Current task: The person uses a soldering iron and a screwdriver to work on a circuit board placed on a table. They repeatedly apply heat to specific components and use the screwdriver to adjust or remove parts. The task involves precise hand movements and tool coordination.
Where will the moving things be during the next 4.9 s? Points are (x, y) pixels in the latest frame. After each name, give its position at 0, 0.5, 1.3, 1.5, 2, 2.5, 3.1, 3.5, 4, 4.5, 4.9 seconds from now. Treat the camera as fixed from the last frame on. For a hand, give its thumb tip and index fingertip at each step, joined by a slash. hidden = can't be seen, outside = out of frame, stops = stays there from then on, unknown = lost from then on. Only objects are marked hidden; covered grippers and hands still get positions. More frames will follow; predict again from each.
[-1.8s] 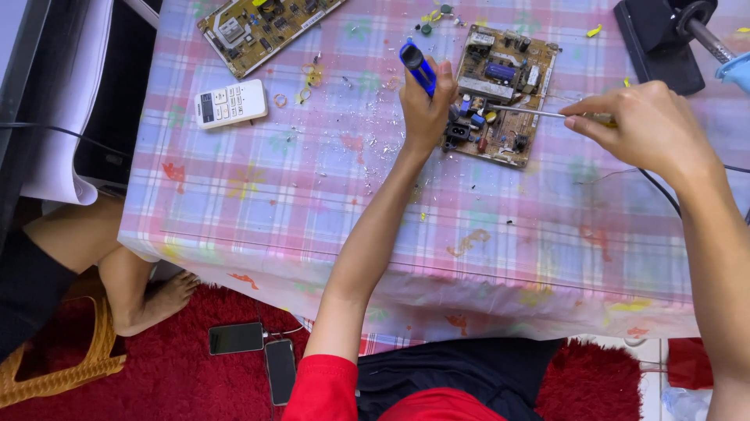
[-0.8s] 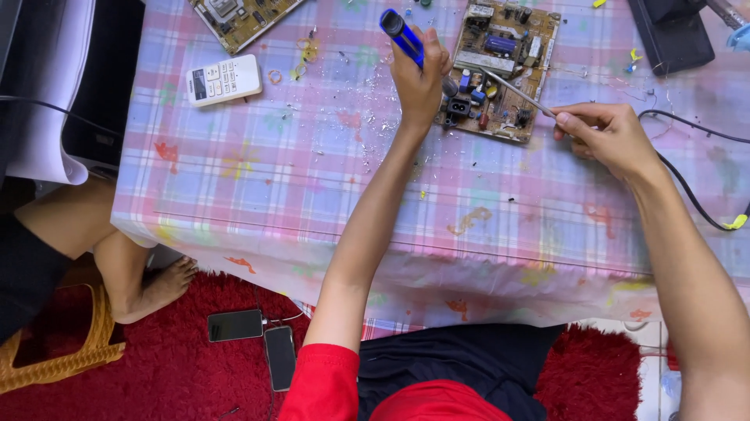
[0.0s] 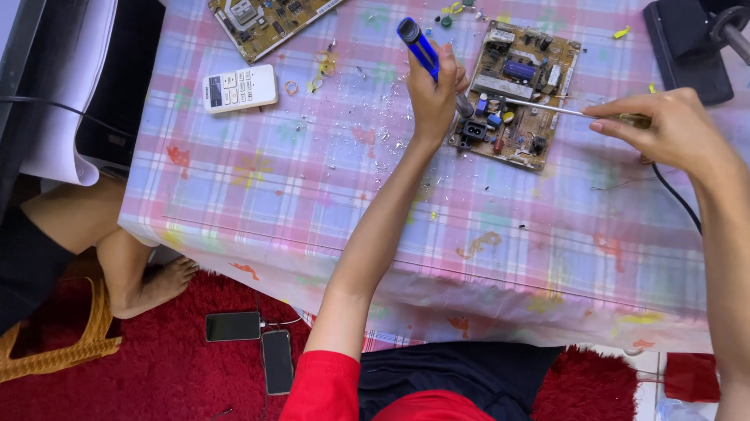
blue and silver desoldering pump: (430, 62) (427, 58) (430, 60) (432, 59) (437, 59) (428, 59) (427, 60) (428, 57) (440, 62) (444, 75) (430, 72)
screwdriver with yellow and black handle: (578, 113) (574, 105) (586, 104) (583, 101) (573, 116) (582, 110) (567, 111) (583, 104) (577, 110) (578, 123) (577, 134)
left hand: (450, 51)/(449, 55) (447, 46)/(444, 51) (454, 51)/(451, 56) (453, 50)/(451, 54) (459, 50)/(456, 51) (448, 48)/(446, 57) (448, 51)/(447, 55) (447, 46)/(445, 49) (461, 54)/(459, 51) (464, 65)/(460, 71) (451, 60)/(447, 70)
right hand: (595, 128)/(587, 118) (591, 119)/(581, 107) (609, 114)/(600, 100) (607, 112)/(599, 99) (594, 130)/(586, 117) (603, 121)/(595, 107) (591, 124)/(570, 106) (609, 114)/(598, 98) (606, 118)/(590, 108) (595, 129)/(592, 136) (586, 146)/(577, 133)

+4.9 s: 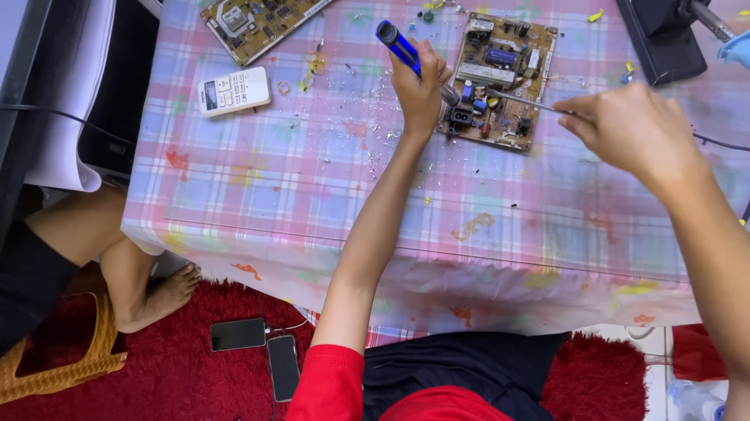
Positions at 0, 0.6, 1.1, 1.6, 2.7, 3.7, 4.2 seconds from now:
screwdriver with yellow and black handle: (557, 110) (529, 124) (546, 114) (541, 113) (549, 122) (538, 107) (545, 103)
left hand: (431, 45)/(428, 56) (438, 44)/(436, 43) (439, 42)/(436, 45) (441, 41)/(438, 46) (443, 53)/(441, 63) (442, 50)/(440, 53) (444, 50)/(441, 51)
right hand: (566, 120)/(557, 110) (545, 136)/(538, 124) (564, 130)/(562, 118) (561, 117)/(556, 117) (568, 142)/(559, 121) (557, 120)/(545, 105) (564, 114)/(556, 101)

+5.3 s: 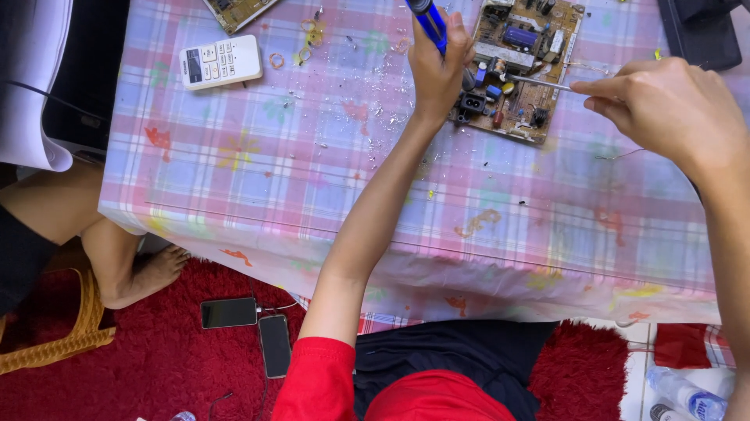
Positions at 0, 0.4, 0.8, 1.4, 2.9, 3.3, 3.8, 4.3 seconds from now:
blue and silver desoldering pump: (437, 32) (439, 33) (429, 29) (431, 29) (423, 39) (420, 35) (428, 26) (413, 26)
screwdriver with yellow and black handle: (570, 88) (568, 70) (563, 77) (569, 84) (564, 88) (556, 95) (555, 60) (551, 76)
brown circuit board with blue capacitor: (517, 67) (517, 67) (517, 67) (517, 67) (517, 67) (517, 67) (517, 67) (499, 57)
left hand: (461, 23)/(457, 23) (463, 23)/(454, 0) (451, 15)/(450, 10) (452, 17)/outside (440, 22)/(435, 7) (437, 20)/(431, 1) (449, 13)/(449, 12) (427, 7)/outside
right hand: (596, 103)/(579, 85) (599, 77)/(576, 67) (594, 85)/(571, 76) (592, 93)/(582, 78) (589, 101)/(569, 87) (576, 114)/(562, 98) (622, 57)/(616, 57) (571, 92)/(555, 72)

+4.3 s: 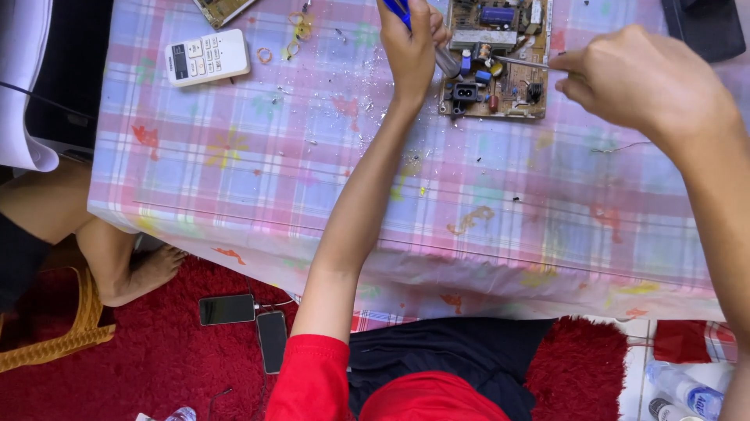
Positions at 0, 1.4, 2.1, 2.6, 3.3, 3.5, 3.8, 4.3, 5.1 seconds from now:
blue and silver desoldering pump: (405, 16) (406, 20) (406, 18) (405, 18) (415, 17) (417, 15) (416, 11) (414, 9) (425, 7)
screwdriver with yellow and black handle: (548, 67) (548, 88) (547, 88) (549, 86) (542, 70) (540, 63) (531, 61) (523, 48) (547, 84)
right hand: (569, 84)/(553, 63) (567, 107)/(554, 85) (571, 109)/(554, 86) (569, 106)/(556, 84) (568, 75)/(567, 93) (567, 62)/(562, 88) (588, 71)/(570, 91) (561, 46)/(571, 76) (564, 99)/(552, 86)

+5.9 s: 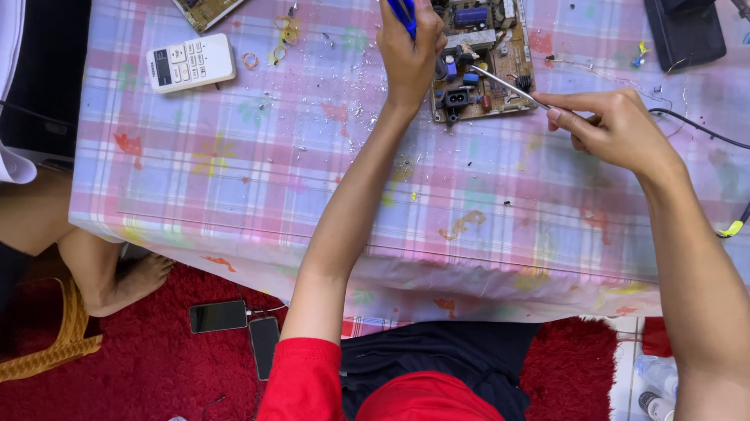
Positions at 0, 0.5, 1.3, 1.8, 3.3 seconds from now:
blue and silver desoldering pump: (409, 20) (408, 24) (408, 29) (406, 28) (380, 20)
screwdriver with yellow and black handle: (533, 99) (526, 86) stops
left hand: (427, 6)/outside (425, 6)/outside (427, 6)/(425, 36) (424, 5)/(426, 32) (392, 1)/outside
right hand: (554, 116)/(536, 97) (547, 108)/(535, 84) (543, 98)/(537, 82) (546, 97)/(538, 78) (556, 106)/(536, 82)

